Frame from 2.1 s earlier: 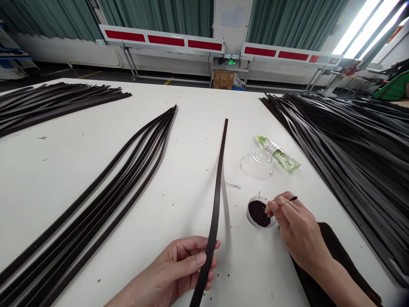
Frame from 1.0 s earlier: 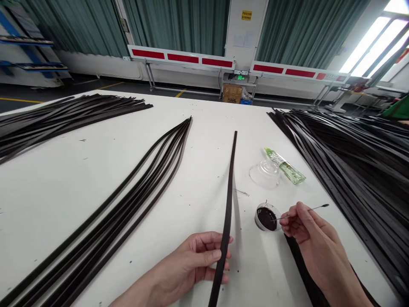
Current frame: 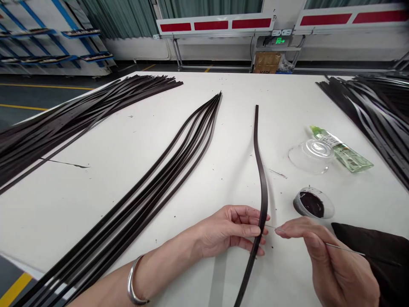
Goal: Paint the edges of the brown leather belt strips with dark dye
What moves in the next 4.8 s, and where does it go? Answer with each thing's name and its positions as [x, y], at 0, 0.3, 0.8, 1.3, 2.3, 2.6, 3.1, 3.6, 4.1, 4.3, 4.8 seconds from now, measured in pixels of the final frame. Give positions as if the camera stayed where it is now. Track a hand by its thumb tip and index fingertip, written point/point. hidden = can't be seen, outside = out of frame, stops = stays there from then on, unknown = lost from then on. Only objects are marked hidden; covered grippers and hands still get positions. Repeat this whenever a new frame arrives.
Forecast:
dark brown leather belt strip: [265, 200] [265, 200] [265, 201] [266, 201] [267, 201] [278, 208] [268, 197] [267, 191] [267, 191] [267, 191] [266, 199]
thin metal dye applicator: [321, 241] [323, 242] [321, 244] [318, 242] [316, 223] [319, 228] [382, 207] [343, 195] [349, 197] [378, 200] [331, 243]
left hand: [264, 234]/[269, 222] [264, 233]/[268, 221] [265, 233]/[270, 221] [265, 232]/[270, 222] [264, 231]/[272, 221] [273, 247]/[281, 241] [263, 230]/[270, 225] [264, 223]/[269, 220] [264, 223]/[268, 221] [264, 224]/[269, 221] [266, 231]/[269, 224]
right hand: [309, 240]/[287, 236] [308, 238]/[286, 235] [303, 236]/[285, 236] [303, 238]/[281, 236] [302, 227]/[295, 220] [285, 218]/[299, 216] [358, 196]/[336, 179] [329, 194]/[323, 208] [335, 195]/[328, 208] [371, 196]/[345, 206] [320, 241]/[299, 244]

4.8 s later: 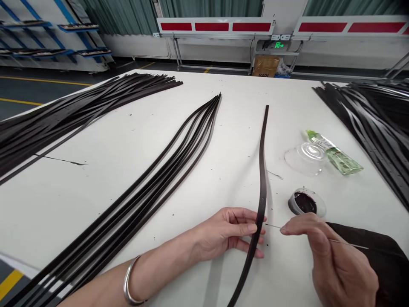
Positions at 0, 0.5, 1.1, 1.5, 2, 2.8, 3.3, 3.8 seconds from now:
dark brown leather belt strip: [263, 198] [265, 198] [266, 198] [266, 197] [265, 198] [276, 200] [265, 196] [264, 195]
thin metal dye applicator: [323, 239] [320, 240] [315, 244] [314, 245] [315, 246] [314, 228] [352, 218] [326, 265]
left hand: [262, 228]/[265, 222] [264, 230]/[267, 224] [264, 230]/[267, 225] [263, 230]/[267, 224] [263, 229]/[267, 223] [267, 242]/[271, 240] [261, 228]/[264, 225] [260, 227]/[266, 221]
right hand: [313, 237]/[293, 240] [297, 238]/[286, 240] [294, 237]/[279, 237] [294, 236]/[278, 234] [291, 235]/[274, 234] [280, 211]/[287, 210] [354, 213]/[325, 198] [302, 249]/[282, 242]

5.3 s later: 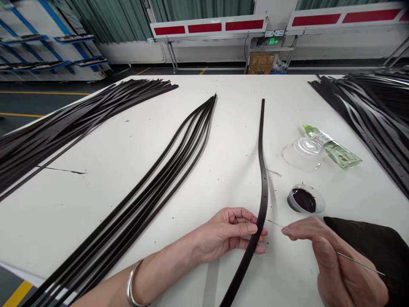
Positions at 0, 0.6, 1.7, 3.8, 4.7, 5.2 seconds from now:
dark brown leather belt strip: [265, 194] [263, 193] [255, 190] hidden [249, 196] [245, 189]
thin metal dye applicator: [329, 249] [325, 246] [315, 250] hidden hidden hidden
left hand: [260, 228]/[256, 226] [260, 229]/[257, 220] [253, 224]/[238, 219] [240, 205]/[239, 212] [250, 216]/[248, 214] [236, 203]/[240, 204]
right hand: [315, 244]/[295, 238] [314, 243]/[291, 237] [303, 245]/[281, 228] unknown

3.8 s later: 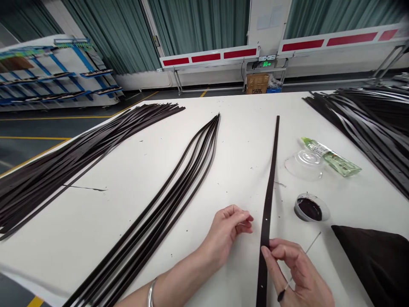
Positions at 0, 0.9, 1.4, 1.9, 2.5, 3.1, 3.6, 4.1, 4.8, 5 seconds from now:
dark brown leather belt strip: hidden [258, 205] [253, 198] [262, 201] [266, 198] [266, 198] [266, 201] [266, 205] stops
thin metal dye applicator: hidden hidden hidden hidden [335, 198] [338, 197] [343, 203] [319, 237] stops
left hand: [250, 214]/[250, 220] [260, 223]/[258, 222] [246, 211]/[250, 212] [257, 223]/[264, 224] [264, 227]/[267, 226] [262, 224]/[270, 225] [266, 231]/[271, 226] [269, 236]/[271, 231] stops

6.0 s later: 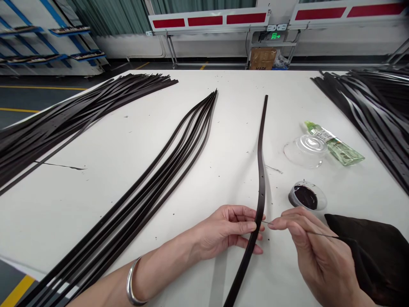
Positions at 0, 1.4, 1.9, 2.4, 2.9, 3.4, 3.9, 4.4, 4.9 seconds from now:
thin metal dye applicator: [311, 233] [346, 195] [330, 186] [358, 190] [326, 232] [322, 237] [317, 239] [314, 238] [324, 228]
right hand: [292, 230]/[275, 230] [325, 191]/[312, 180] [318, 188]/[311, 196] [343, 187]/[326, 197] [314, 229]/[294, 233] [298, 232]/[283, 233] [294, 234]/[279, 235] [291, 234]/[276, 234] [306, 223]/[295, 219]

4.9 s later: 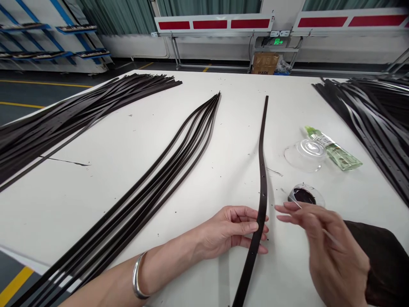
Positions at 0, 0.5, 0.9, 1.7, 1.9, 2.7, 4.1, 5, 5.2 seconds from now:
dark brown leather belt strip: [263, 194] [278, 194] [266, 189] [267, 188] [267, 188] [266, 193] [267, 194] [275, 195] [273, 195]
thin metal dye applicator: [321, 227] [320, 212] [362, 192] [324, 189] [327, 189] [326, 240] [315, 241] [315, 214] [312, 203]
left hand: [262, 227]/[265, 222] [266, 238]/[274, 235] [264, 231]/[264, 226] [263, 227]/[264, 223] [263, 228]/[264, 224] [264, 231]/[264, 225] [266, 232]/[267, 227] [267, 235]/[272, 232] [268, 242]/[270, 236]
right hand: [304, 222]/[294, 218] [285, 199]/[300, 197] [344, 189]/[324, 189] [314, 190]/[308, 199] [316, 190]/[311, 201] [302, 234]/[287, 235] [292, 236]/[277, 236] [279, 203]/[291, 201] [291, 193]/[292, 187]

